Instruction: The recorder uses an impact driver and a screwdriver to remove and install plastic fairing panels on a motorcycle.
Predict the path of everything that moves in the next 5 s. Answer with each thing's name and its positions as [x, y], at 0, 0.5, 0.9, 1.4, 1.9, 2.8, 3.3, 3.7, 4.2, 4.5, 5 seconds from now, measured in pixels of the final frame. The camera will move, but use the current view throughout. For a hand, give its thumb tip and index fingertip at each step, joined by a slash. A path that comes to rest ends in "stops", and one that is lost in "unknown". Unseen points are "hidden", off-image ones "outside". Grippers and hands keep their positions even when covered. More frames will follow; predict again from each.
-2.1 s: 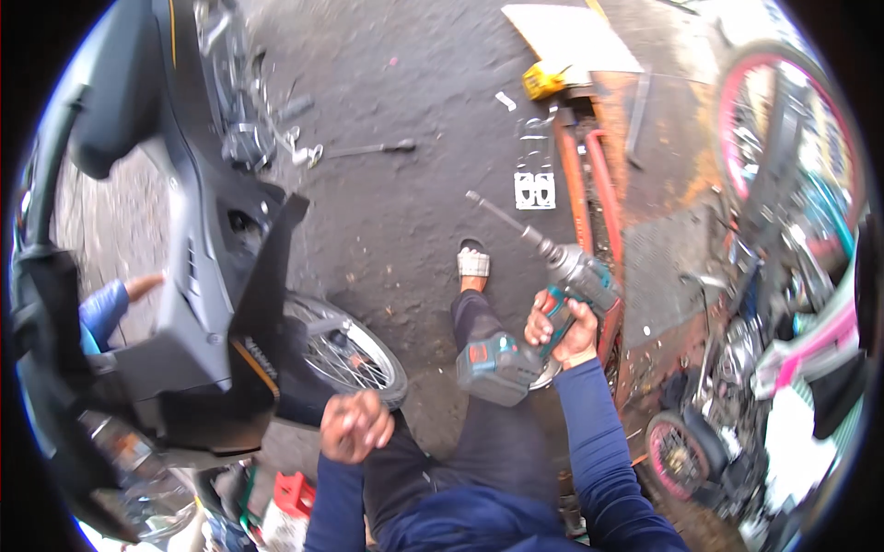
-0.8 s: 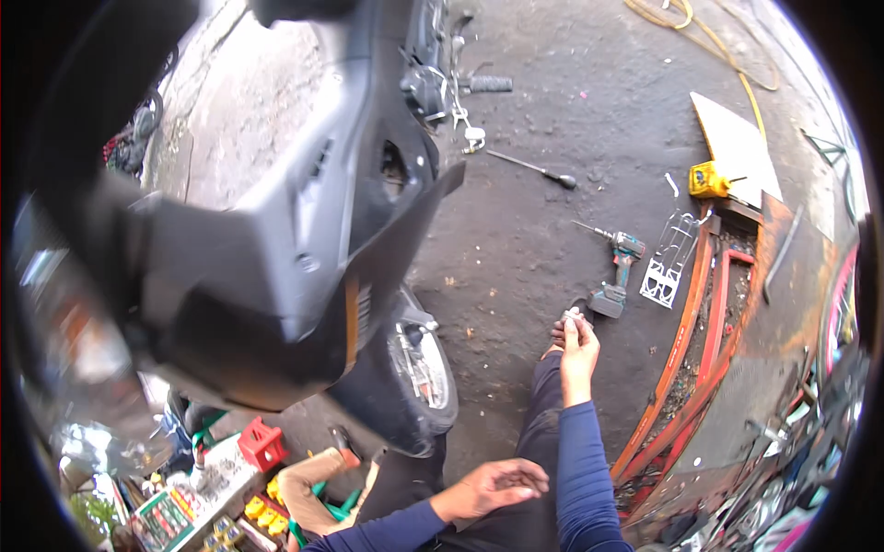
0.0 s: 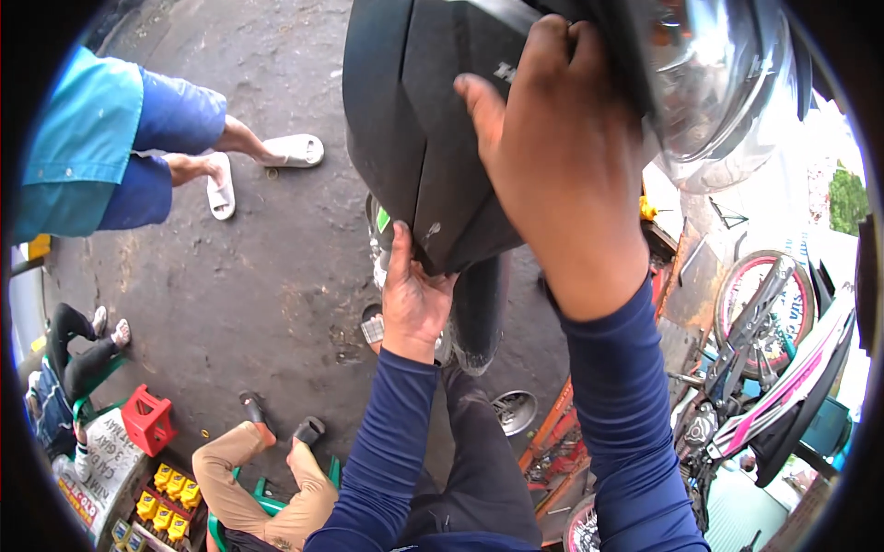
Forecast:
teal cordless impact driver: [566, 251] [566, 251] [566, 251] [566, 251] [566, 251] [566, 251] [566, 255] [625, 332] [550, 421] [486, 379] [500, 305]
black front fairing cover panel: [442, 145] [458, 159] [458, 180] [501, 410] [645, 428] [646, 383] stops
left hand: [394, 227]/[424, 207] [398, 228]/[429, 207] [398, 282]/[419, 266] [386, 423]/[403, 426] [426, 486]/[401, 450] [475, 429]/[474, 422] [553, 336]/[549, 331] [613, 300]/[615, 303] [553, 338]/[558, 330] [499, 271]/[483, 233] [562, 180]/[552, 179]
right hand: [488, 90]/[543, 31] [496, 77]/[543, 48] [480, 116]/[515, 41] [538, 410]/[566, 380] [646, 450]/[636, 446] [551, 347]/[548, 352] [555, 272]/[562, 268] [570, 374]/[574, 356] [490, 443]/[515, 389] [424, 385]/[419, 340] [454, 334]/[419, 255]

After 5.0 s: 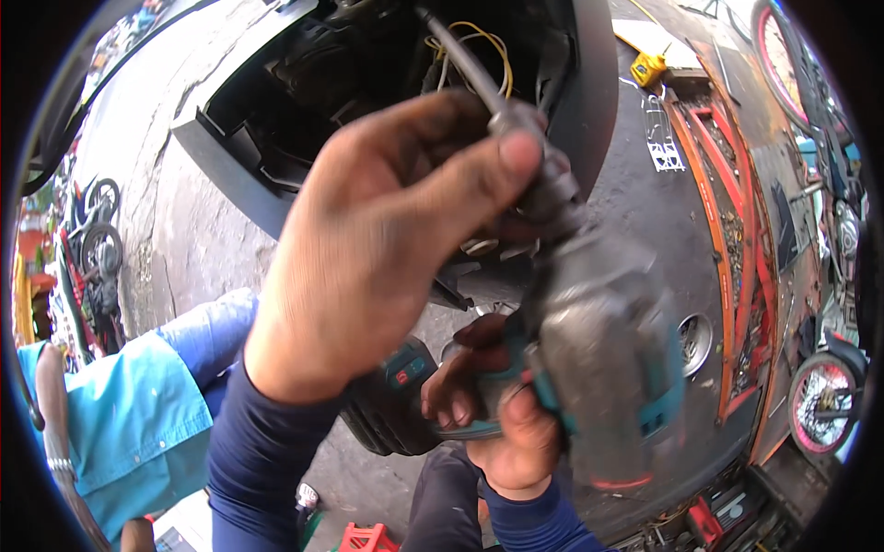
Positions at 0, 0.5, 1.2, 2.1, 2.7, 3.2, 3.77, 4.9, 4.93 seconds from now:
teal cordless impact driver: [580, 359] [565, 279] [612, 278] [593, 289] [585, 289] [556, 262] [540, 444] [292, 329] [297, 327]
left hand: [528, 134]/[529, 132] [486, 44]/[501, 44] [461, 13]/[496, 25] outside outside outside [303, 88]/[396, 89] [245, 84]/[258, 100] [246, 84]/[259, 101]
right hand: [553, 409]/[466, 334] [506, 271]/[444, 259] [500, 284]/[484, 253] [446, 277]/[443, 252] [476, 295]/[456, 265] [445, 283]/[429, 234] [460, 479]/[429, 414] [211, 411]/[214, 358] [212, 410]/[216, 356]

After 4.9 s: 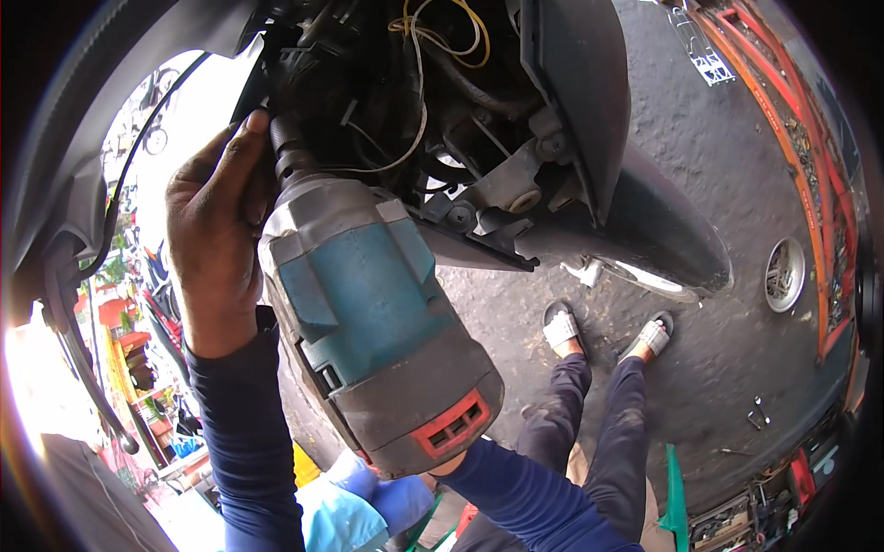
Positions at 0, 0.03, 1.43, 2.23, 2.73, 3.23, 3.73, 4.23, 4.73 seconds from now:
teal cordless impact driver: [370, 317] [374, 315] [353, 343] [356, 354] [375, 349] [415, 330] [631, 434] hidden hidden
left hand: [257, 119]/[277, 127] [258, 119]/[278, 127] [242, 154]/[249, 138] [239, 144]/[277, 114] [265, 107]/[308, 90] [276, 116]/[305, 112] [325, 251]/[336, 161] unknown
right hand: [304, 406]/[298, 358] [304, 405]/[300, 355] [338, 390]/[356, 296] [347, 406]/[358, 310] [355, 407]/[368, 306] [382, 416]/[390, 332] [566, 454]/[569, 415] [813, 369]/[807, 323] unknown

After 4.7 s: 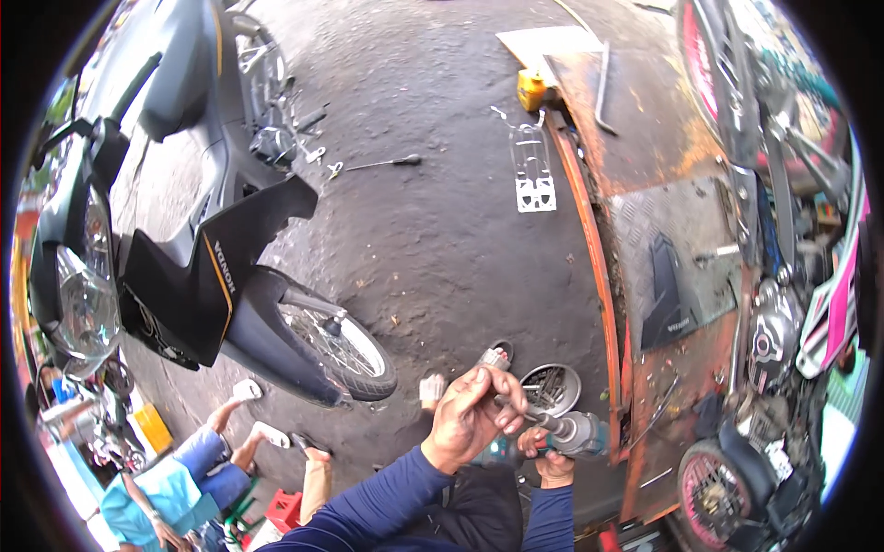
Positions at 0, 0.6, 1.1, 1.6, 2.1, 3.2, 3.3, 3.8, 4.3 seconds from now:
teal cordless impact driver: [566, 436] [503, 304] [487, 280] [489, 327] [313, 481] [226, 464] [212, 462] [208, 460] [211, 452]
left hand: [480, 367]/[501, 381] [375, 214]/[377, 213] [345, 173]/[332, 176] [407, 306]/[411, 292] [232, 405]/[245, 386] [189, 375]/[207, 354] [183, 368]/[194, 362] [188, 363]/[189, 379] [189, 356]/[190, 376]
right hand: [549, 455]/[537, 434] [521, 314]/[504, 311] [496, 287]/[482, 291] [488, 352]/[471, 343] [347, 481]/[342, 461] [249, 471]/[255, 455] [236, 466]/[239, 450] [224, 469]/[229, 453] [219, 465]/[218, 449]

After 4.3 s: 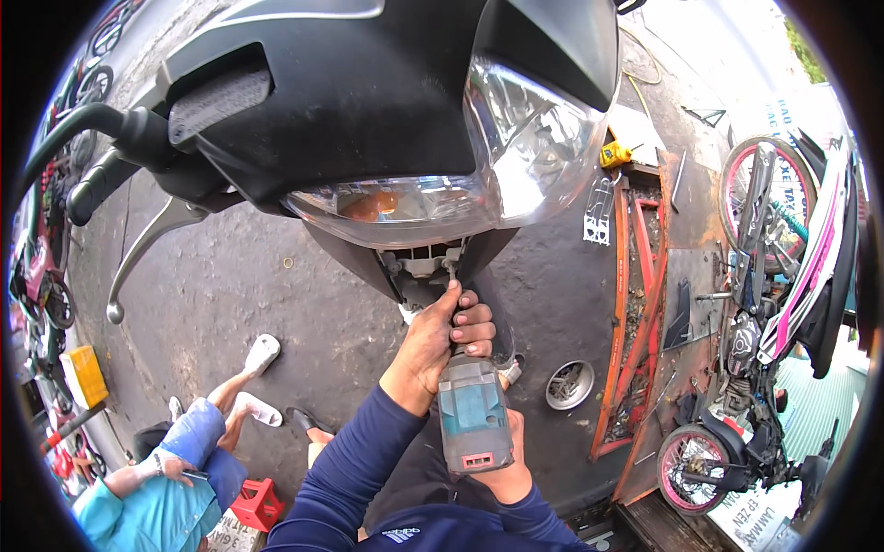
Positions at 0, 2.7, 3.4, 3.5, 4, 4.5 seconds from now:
teal cordless impact driver: [472, 411] [570, 93] [517, 102] [514, 109] [503, 161] [499, 162]
left hand: [455, 277]/[461, 304] [504, 175]/[508, 178] [476, 155]/[469, 153] [486, 133]/[475, 126] [460, 156]/[468, 158] [452, 159]/[462, 161]
right hand: [444, 436]/[459, 410] [572, 106]/[564, 103] [524, 120]/[515, 112] [520, 128]/[512, 121] [506, 165]/[493, 162] [499, 163]/[484, 159]

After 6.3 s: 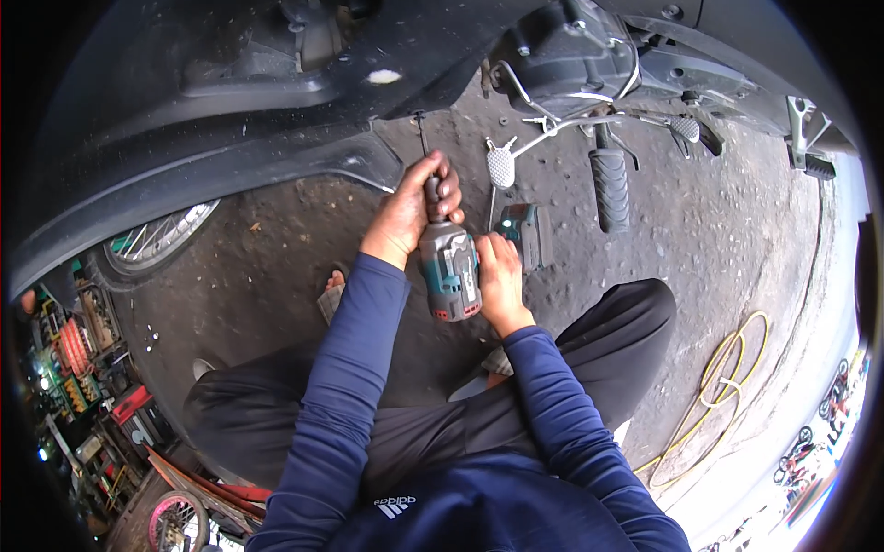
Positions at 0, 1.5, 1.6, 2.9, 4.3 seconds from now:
teal cordless impact driver: [453, 269] [652, 356] [650, 347] [686, 245] [705, 289]
left hand: [438, 150]/[443, 167] [421, 116]/[435, 95] [383, 112]/[409, 84] [697, 52]/[674, 42] [689, 49]/[694, 74]
right hand: [478, 255]/[474, 233] [621, 364]/[628, 323] [617, 354]/[619, 306] [665, 230]/[627, 205] [691, 294]/[646, 245]

